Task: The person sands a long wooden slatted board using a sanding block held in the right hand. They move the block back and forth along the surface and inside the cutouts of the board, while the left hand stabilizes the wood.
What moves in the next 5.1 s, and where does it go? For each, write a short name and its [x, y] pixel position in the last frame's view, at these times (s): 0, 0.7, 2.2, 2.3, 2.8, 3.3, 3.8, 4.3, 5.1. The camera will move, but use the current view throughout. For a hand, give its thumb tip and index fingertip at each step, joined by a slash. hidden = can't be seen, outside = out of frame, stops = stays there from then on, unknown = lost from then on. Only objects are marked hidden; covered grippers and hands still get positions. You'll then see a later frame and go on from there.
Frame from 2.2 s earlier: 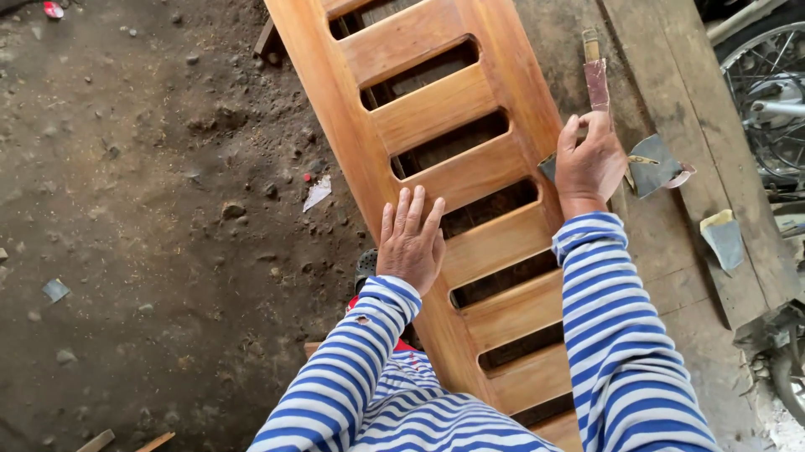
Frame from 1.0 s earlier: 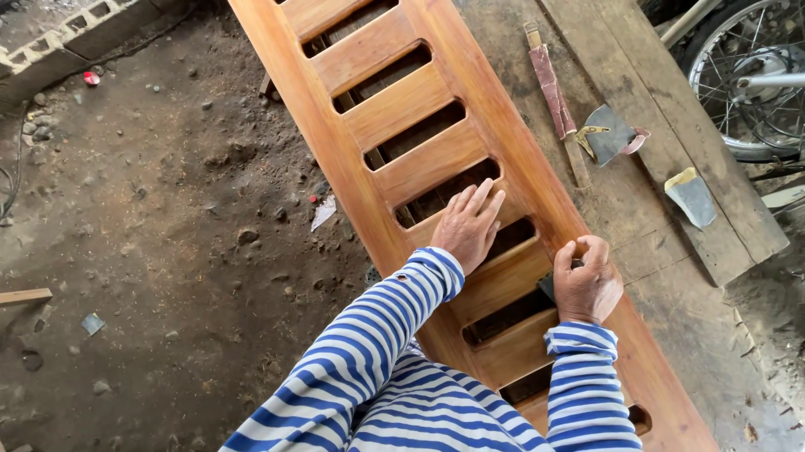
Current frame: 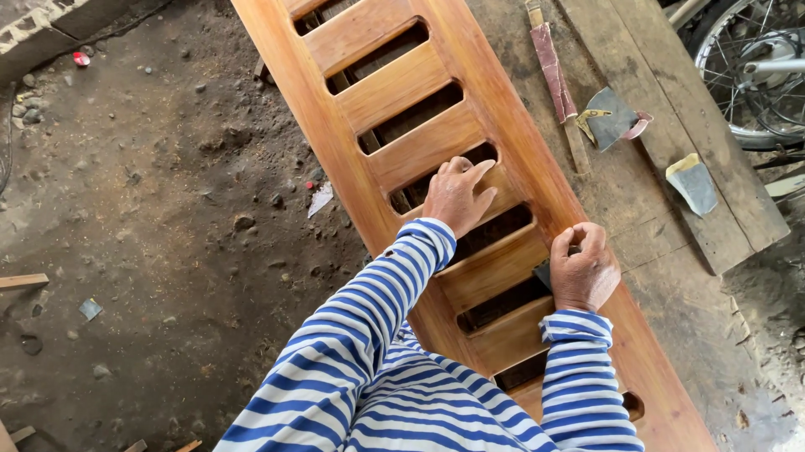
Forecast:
folded gray sandpaper pad: [543, 272] [505, 264] [464, 197] [464, 171] [483, 162] [487, 160] [455, 170] [446, 197] [456, 229]
left hand: [492, 194]/[492, 165] [497, 283]/[504, 252] [462, 212]/[468, 205] [464, 185]/[468, 180] [477, 177]/[480, 176] [479, 173]/[484, 173] [443, 177]/[444, 181] [435, 210]/[449, 205] [441, 226]/[466, 221]
right hand: [570, 232]/[577, 233] [538, 223]/[526, 229] [580, 229]/[584, 226] [597, 228]/[602, 223] [593, 230]/[597, 227] stops

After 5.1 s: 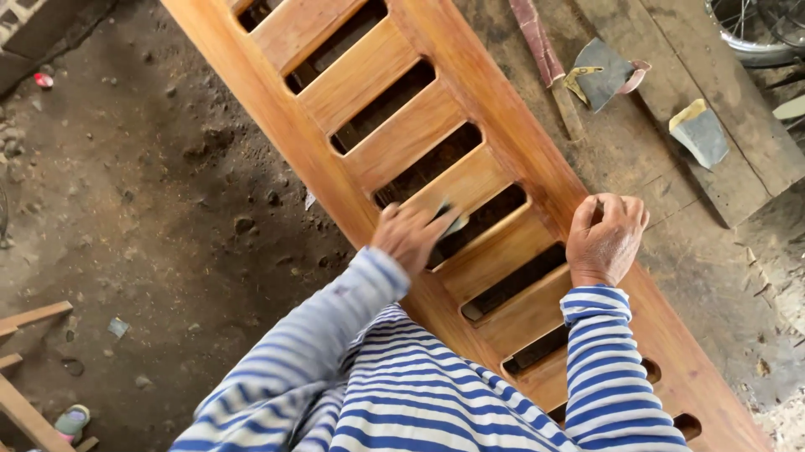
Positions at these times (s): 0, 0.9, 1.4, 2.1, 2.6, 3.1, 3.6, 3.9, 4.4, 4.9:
folded gray sandpaper pad: [448, 221] [440, 233] [460, 206] [461, 214] [420, 252] [502, 184] [368, 214] [423, 142] [388, 177] [442, 131]
left hand: [431, 220]/[457, 210] [427, 239]/[443, 229] [448, 215]/[462, 199] [451, 235]/[461, 204] [415, 267]/[427, 241] [489, 204]/[501, 178] [371, 234]/[372, 211] [413, 159]/[423, 135] [385, 194]/[394, 165] [428, 155]/[441, 126]
right hand: [593, 201]/[596, 204] [593, 201]/[596, 204] [595, 203]/[599, 205] [597, 201]/[594, 208] [594, 200]/[591, 208] [593, 201]/[591, 208] [591, 200]/[590, 208] [596, 202]/[595, 210] [611, 209]/[605, 213] [618, 220]/[609, 225]

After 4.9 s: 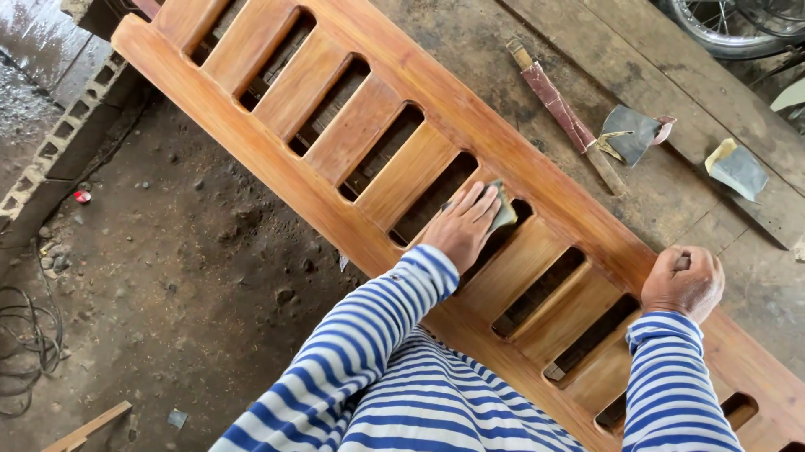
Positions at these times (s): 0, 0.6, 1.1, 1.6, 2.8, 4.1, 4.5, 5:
folded gray sandpaper pad: [497, 207] [479, 194] [416, 239] [417, 195] [393, 208] [436, 164] [359, 189] [374, 116]
left hand: [488, 230]/[496, 203] [472, 219]/[483, 193] [395, 263]/[414, 236] [411, 214]/[417, 188] [390, 222]/[395, 197] [436, 203]/[450, 165] [360, 213]/[365, 187] [383, 131]/[381, 106]
right hand: [681, 254]/[674, 260] [688, 259]/[678, 270] [691, 259]/[684, 281] [685, 257]/[677, 275] [687, 261]/[677, 272] stops

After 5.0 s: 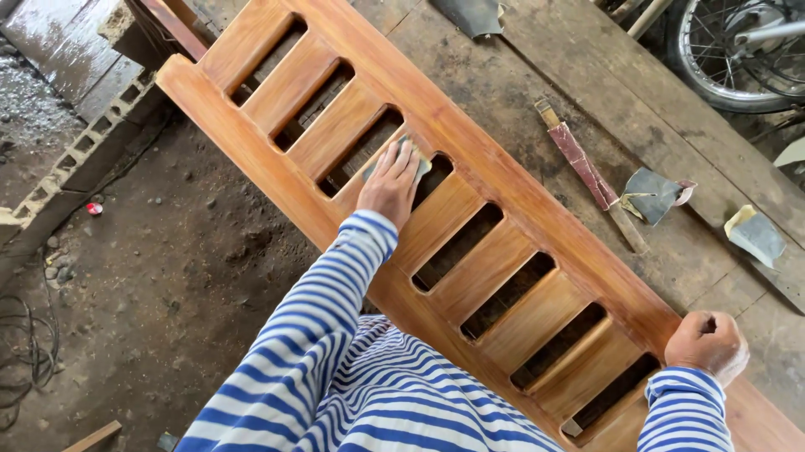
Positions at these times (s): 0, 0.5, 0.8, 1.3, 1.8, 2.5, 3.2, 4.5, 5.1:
folded gray sandpaper pad: [407, 163] [371, 207] [400, 146] [352, 208] [382, 156] [306, 220] [307, 201] [297, 178] [383, 286]
left hand: [415, 178]/[416, 154] [382, 227]/[380, 202] [410, 164]/[408, 145] [364, 224]/[361, 201] [393, 168]/[388, 145] [323, 237]/[318, 214] [323, 221]/[322, 201] [308, 199]/[308, 181] [382, 304]/[393, 286]
right hand: [707, 321]/[699, 327] [709, 327]/[702, 341] [709, 325]/[703, 339] [709, 324]/[704, 340] [711, 322]/[704, 333] [716, 318]/[709, 325] [715, 321]/[712, 336] [722, 322]/[715, 337] [721, 319]/[717, 324]

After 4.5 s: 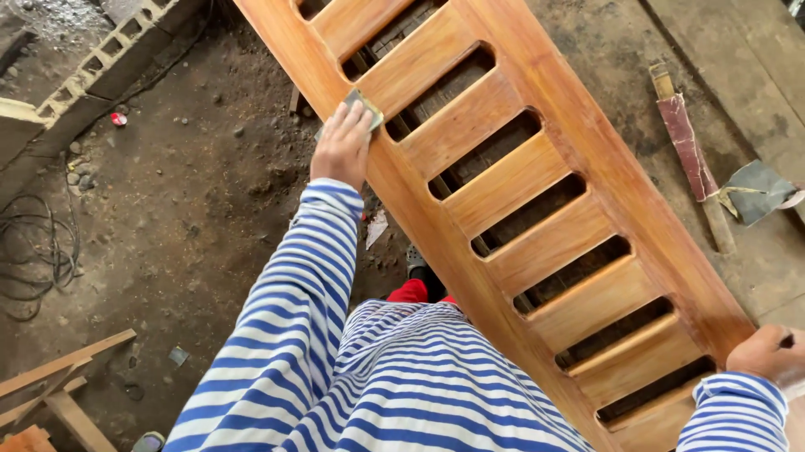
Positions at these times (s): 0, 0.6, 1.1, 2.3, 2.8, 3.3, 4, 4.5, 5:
folded gray sandpaper pad: [360, 113] [434, 244] [503, 314] [544, 321] [558, 309] [604, 260] [601, 258] [603, 286] [526, 329]
left hand: [367, 139]/[371, 117] [431, 263]/[445, 246] [479, 338]/[518, 338] [547, 346]/[564, 330] [558, 331]/[577, 313] [605, 287]/[618, 265] [603, 280]/[614, 257] [599, 311]/[620, 294] [526, 356]/[546, 337]
right hand: [781, 334]/[768, 347] [787, 331]/[780, 335] [665, 451]/[694, 448] outside/[668, 448] stops

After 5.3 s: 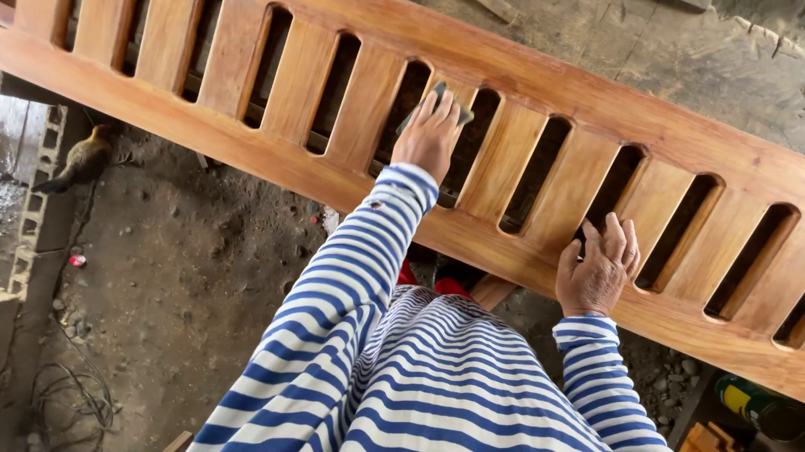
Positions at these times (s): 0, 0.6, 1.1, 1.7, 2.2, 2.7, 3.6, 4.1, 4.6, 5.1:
folded gray sandpaper pad: [440, 108] [420, 150] [400, 194] [440, 116] [383, 205] [430, 212] [362, 186] [370, 173] [476, 252] [440, 143]
left hand: [455, 133]/[455, 107] [431, 176]/[438, 152] [405, 217]/[420, 195] [449, 136]/[459, 118] [394, 224]/[394, 208] [445, 234]/[441, 218] [382, 205]/[381, 184] [370, 202]/[391, 178] [475, 272]/[492, 252] [452, 166]/[459, 144]

